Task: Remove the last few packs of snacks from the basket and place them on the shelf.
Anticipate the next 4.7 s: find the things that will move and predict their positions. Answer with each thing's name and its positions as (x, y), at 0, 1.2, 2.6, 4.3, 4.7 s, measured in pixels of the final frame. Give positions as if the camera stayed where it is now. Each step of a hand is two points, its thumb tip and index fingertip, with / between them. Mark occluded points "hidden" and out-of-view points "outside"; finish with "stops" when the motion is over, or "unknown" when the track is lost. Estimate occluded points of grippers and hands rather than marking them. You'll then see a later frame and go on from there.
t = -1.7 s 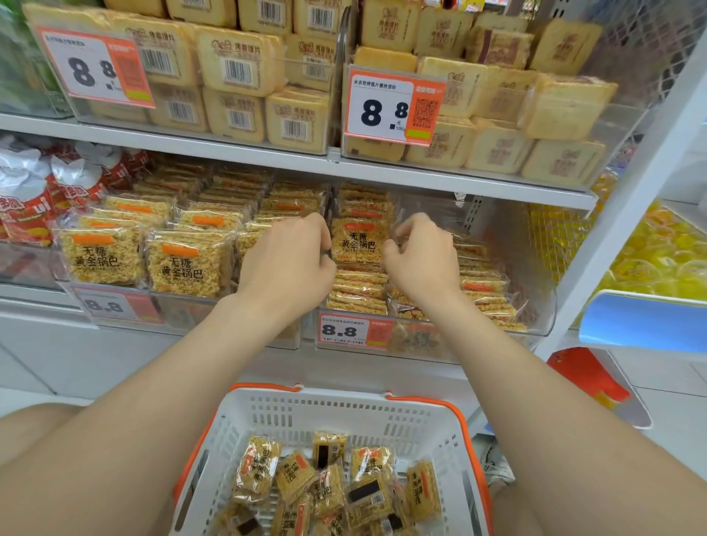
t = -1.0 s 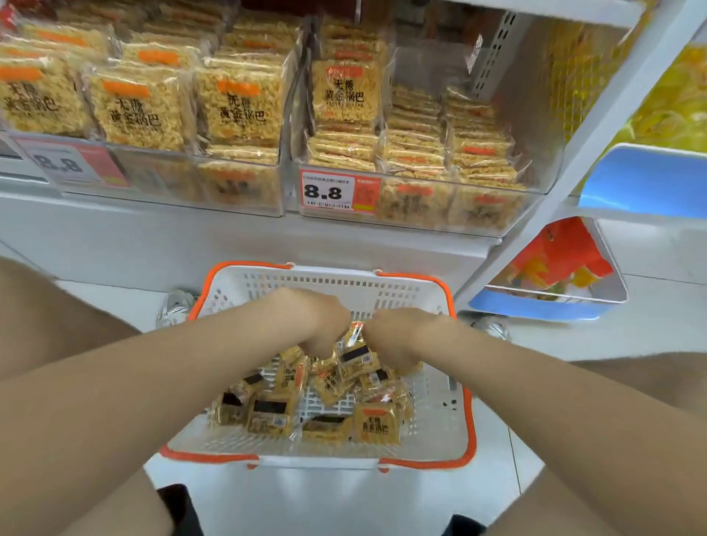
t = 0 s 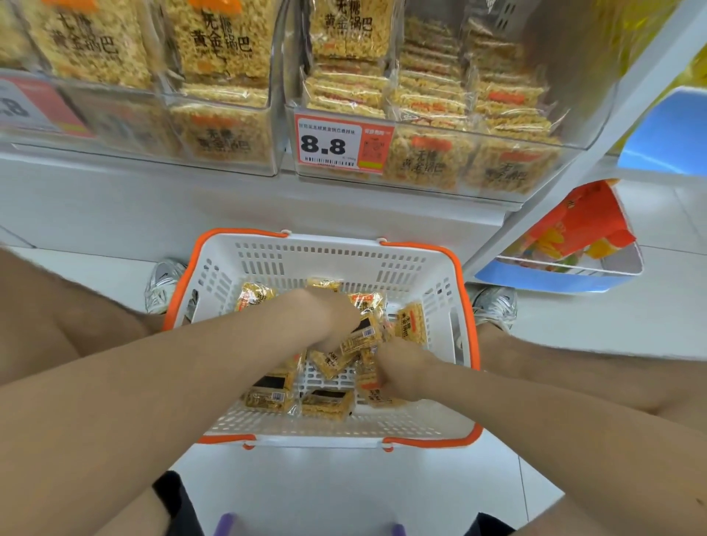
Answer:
rice cracker snack pack: (373, 376) (367, 19) outside outside outside
left hand: (320, 329)/(333, 329) (342, 5)/outside (360, 63)/outside (357, 264)/(352, 262) unknown
right hand: (389, 384)/(394, 388) (420, 10)/outside outside (418, 298)/(409, 301) (385, 327)/(374, 302)

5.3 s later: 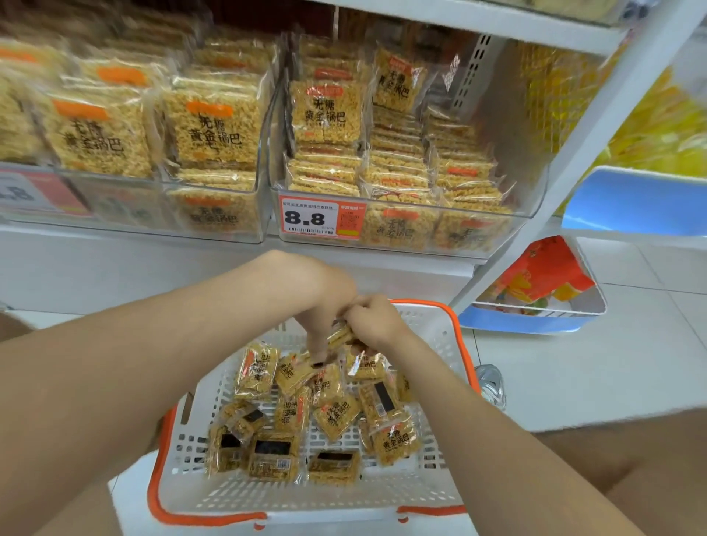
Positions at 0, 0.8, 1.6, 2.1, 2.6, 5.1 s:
rice cracker snack pack: (337, 336) (349, 168) (382, 123) (422, 79) (405, 76) (401, 80)
rice cracker snack pack: (404, 387) (404, 387) (404, 387) (404, 387) (404, 387) (368, 361)
left hand: (328, 360)/(330, 319) (359, 149)/(374, 123) (374, 169)/(379, 74) (372, 145)/(370, 89) (370, 149)/(366, 111) (342, 306)/(358, 310)
right hand: (345, 315)/(344, 330) (382, 134)/(391, 157) (389, 132)/(403, 110) (442, 100)/(454, 85) (410, 113)/(434, 59) (395, 349)/(384, 329)

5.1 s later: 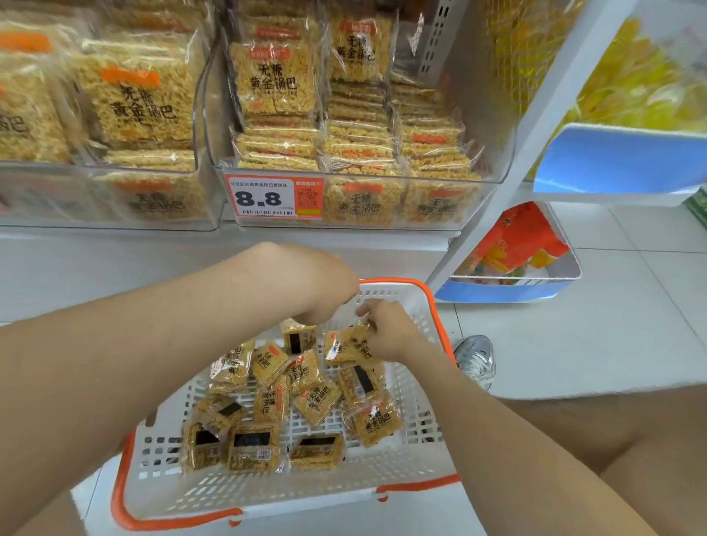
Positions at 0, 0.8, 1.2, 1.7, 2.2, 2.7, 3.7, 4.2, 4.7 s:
rice cracker snack pack: (348, 345) (315, 171) (313, 123) (390, 59) (361, 59) (357, 60) (362, 55) stops
rice cracker snack pack: (361, 381) (361, 381) (361, 381) (361, 381) (361, 381) (361, 381) (361, 381) (360, 370) (344, 359)
left hand: (310, 292)/(329, 295) (296, 139)/(287, 118) (249, 68)/(258, 48) (297, 118)/(308, 91) (311, 135)/(313, 137) (316, 140)/(314, 139) (304, 308)/(299, 299) (307, 321)/(309, 320) (288, 312)/(307, 310)
right hand: (374, 331)/(362, 312) (350, 125)/(332, 84) (357, 89)/(327, 66) (425, 52)/(427, 44) (394, 80)/(413, 23) (383, 94)/(373, 71) (370, 311)/(363, 306) (379, 408)/(342, 383) (365, 373)/(340, 350)

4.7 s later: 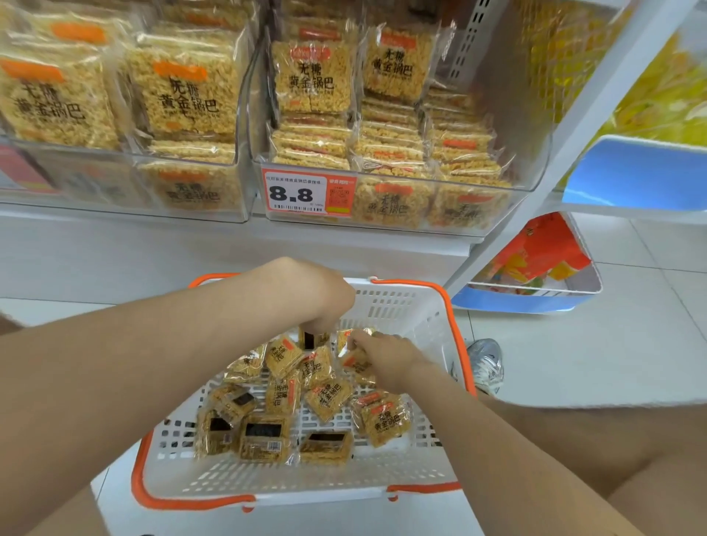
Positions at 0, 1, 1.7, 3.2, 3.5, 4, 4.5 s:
rice cracker snack pack: (358, 358) (356, 133) (387, 106) (398, 63) stops
left hand: (310, 308)/(327, 307) (384, 105)/(358, 101) (348, 94)/(349, 41) (360, 184)/(324, 184) (281, 280)/(268, 282) (259, 293)/(267, 295) (254, 296)/(262, 297)
right hand: (379, 373)/(355, 348) (397, 102)/(391, 41) (405, 99)/(402, 63) (388, 142)/(371, 160) (336, 264)/(322, 274) (338, 328)/(323, 321) (337, 352)/(317, 343)

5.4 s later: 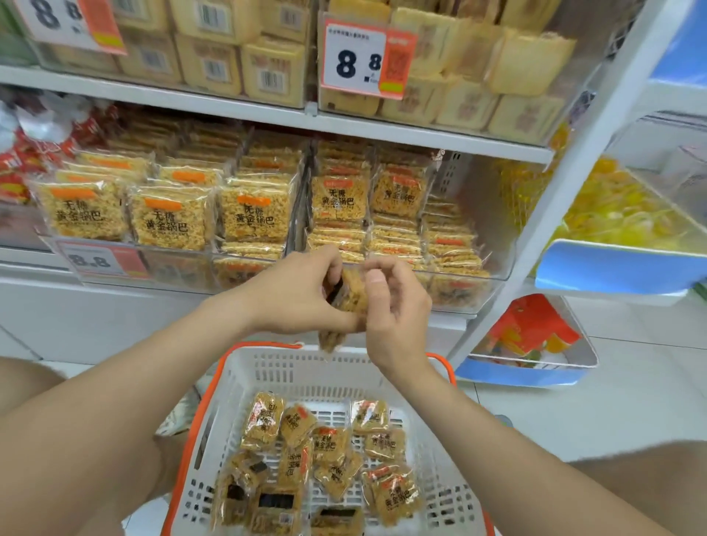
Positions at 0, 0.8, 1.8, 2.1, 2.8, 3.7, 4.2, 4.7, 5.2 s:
rice cracker snack pack: (344, 306) (379, 242) (406, 202) (399, 200) (396, 200) (403, 201) stops
rice cracker snack pack: (329, 444) (329, 444) (329, 444) (329, 444) (329, 444) (329, 444) (325, 440) (337, 420) (356, 354)
left hand: (369, 327)/(335, 285) (385, 206)/(378, 193) (360, 240)/(359, 231) (359, 239)/(353, 240) (364, 238)/(363, 233) (312, 383)/(308, 384) unknown
right hand: (372, 269)/(364, 268) (386, 200)/(379, 200) (427, 195)/(444, 187) (418, 196)/(439, 192) (425, 198)/(431, 186) (363, 398)/(352, 400) (338, 442)/(326, 436) (347, 418)/(340, 417) (376, 348)/(372, 330)

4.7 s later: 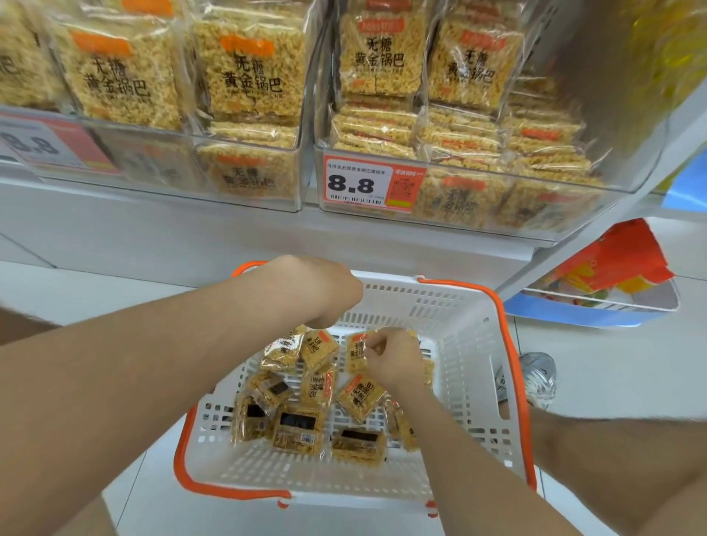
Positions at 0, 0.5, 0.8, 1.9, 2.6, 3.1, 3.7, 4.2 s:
rice cracker snack pack: (362, 351) (401, 291) (474, 211) (567, 9) (557, 15) (557, 26) stops
left hand: (318, 297)/(329, 300) (360, 352)/(387, 249) (418, 262)/(462, 166) (510, 84)/outside (497, 94)/(515, 9) (500, 103)/(498, 55) (475, 202)/(450, 198) (410, 288)/(404, 287)
right hand: (374, 351)/(366, 349) (422, 282)/(420, 257) (517, 205)/(490, 169) (607, 21)/(606, 4) (560, 76)/(545, 20) (517, 91)/(505, 64) (510, 204)/(511, 219) (437, 310)/(436, 316)

